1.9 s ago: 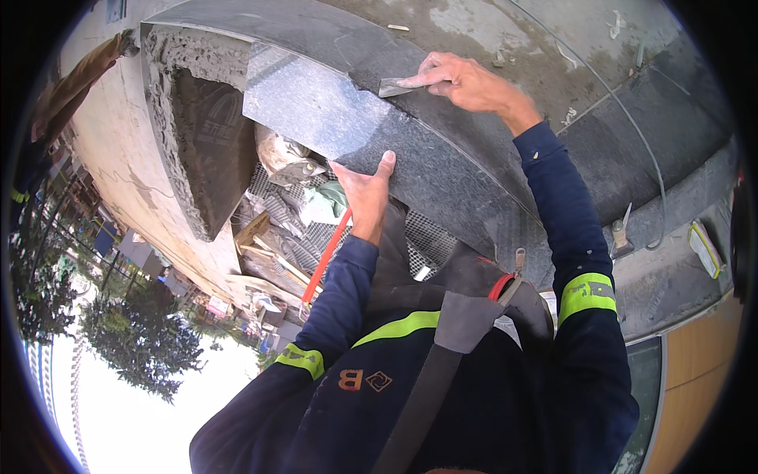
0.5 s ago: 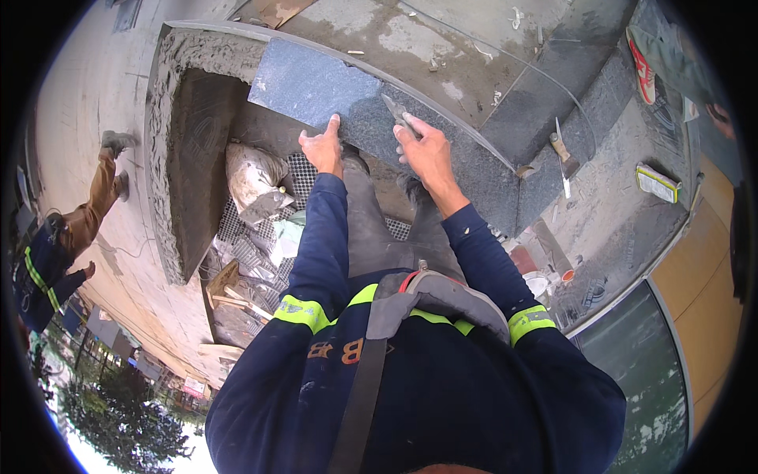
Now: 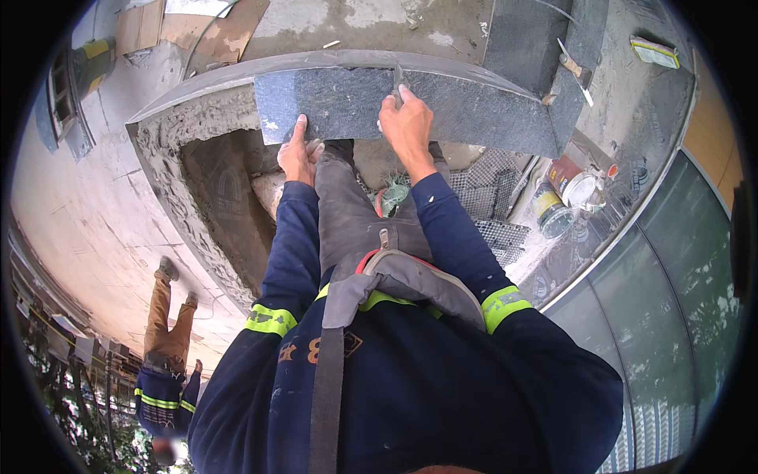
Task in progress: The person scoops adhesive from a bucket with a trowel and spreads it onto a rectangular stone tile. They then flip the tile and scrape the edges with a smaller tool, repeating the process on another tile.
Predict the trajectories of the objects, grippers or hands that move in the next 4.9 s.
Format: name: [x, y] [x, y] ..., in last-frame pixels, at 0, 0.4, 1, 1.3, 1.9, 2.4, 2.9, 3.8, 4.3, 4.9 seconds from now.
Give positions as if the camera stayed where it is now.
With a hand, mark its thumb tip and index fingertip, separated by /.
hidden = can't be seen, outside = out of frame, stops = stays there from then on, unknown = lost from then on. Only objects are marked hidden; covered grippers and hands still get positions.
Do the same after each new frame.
small metal trowel: [398, 83] [357, 82] [367, 83] [367, 81] [391, 80] [372, 72] [366, 46] [383, 67] [406, 69] [365, 60]
left hand: [304, 118]/[302, 134] [304, 118]/[303, 136] [305, 117]/[305, 138] [305, 117]/[302, 138] [305, 116]/[303, 134] [309, 118]/[307, 136] [378, 105]/[348, 150] [371, 111]/[349, 138] [373, 109]/[351, 139] [371, 114]/[347, 144]
right hand: [389, 99]/[401, 92] [349, 100]/[362, 91] [362, 111]/[374, 91] [361, 109]/[370, 88] [373, 99]/[391, 87] [374, 85]/[377, 66] [370, 36]/[378, 40] [384, 60]/[397, 61] [407, 59]/[425, 60] [357, 55]/[364, 56]

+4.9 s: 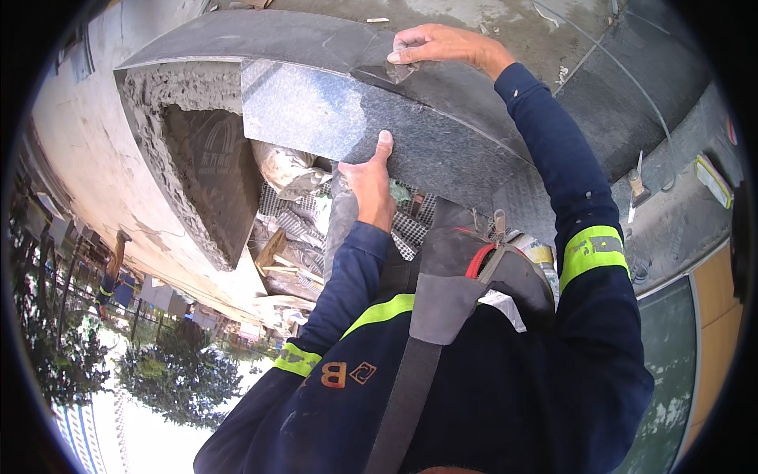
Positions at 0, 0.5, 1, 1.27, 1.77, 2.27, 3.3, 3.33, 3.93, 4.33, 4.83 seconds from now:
small metal trowel: [400, 70] [385, 77] [389, 57] [391, 83] [380, 86] [394, 90] [395, 82] [396, 82] [387, 69] [414, 79] [467, 127]
right hand: [392, 62]/[404, 62] [374, 68]/[394, 67] [383, 49]/[408, 48] [395, 68]/[417, 47] [394, 99]/[421, 85] [406, 97]/[434, 94] [396, 71]/[411, 76] [398, 74]/[409, 75] [392, 53]/[414, 57] [419, 65]/[439, 70] [470, 146]/[485, 135]

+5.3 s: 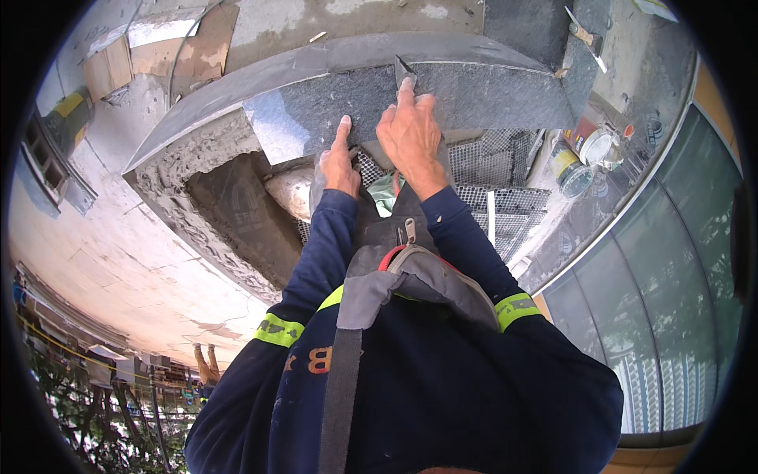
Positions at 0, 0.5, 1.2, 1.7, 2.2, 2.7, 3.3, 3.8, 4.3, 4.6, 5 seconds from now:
small metal trowel: [404, 75] [367, 83] [357, 110] [522, 144] [573, 145] [568, 133] [568, 129] [568, 129] [592, 130] [583, 125] [576, 125]
left hand: [347, 120]/[346, 136] [347, 121]/[351, 134] [345, 120]/[348, 132] [405, 153]/[393, 138] [479, 131]/[460, 133] [501, 121]/[469, 116] [474, 91]/[454, 98] [509, 97]/[487, 98] stops
right hand: [392, 109]/[410, 83] [360, 120]/[375, 90] [365, 135]/[363, 102] [497, 147]/[499, 146] [561, 128]/[562, 133] [560, 119]/[558, 123] [559, 120]/[558, 123] [558, 120]/[557, 122] [590, 140]/[585, 138] [584, 138]/[584, 129] [579, 140]/[580, 127]

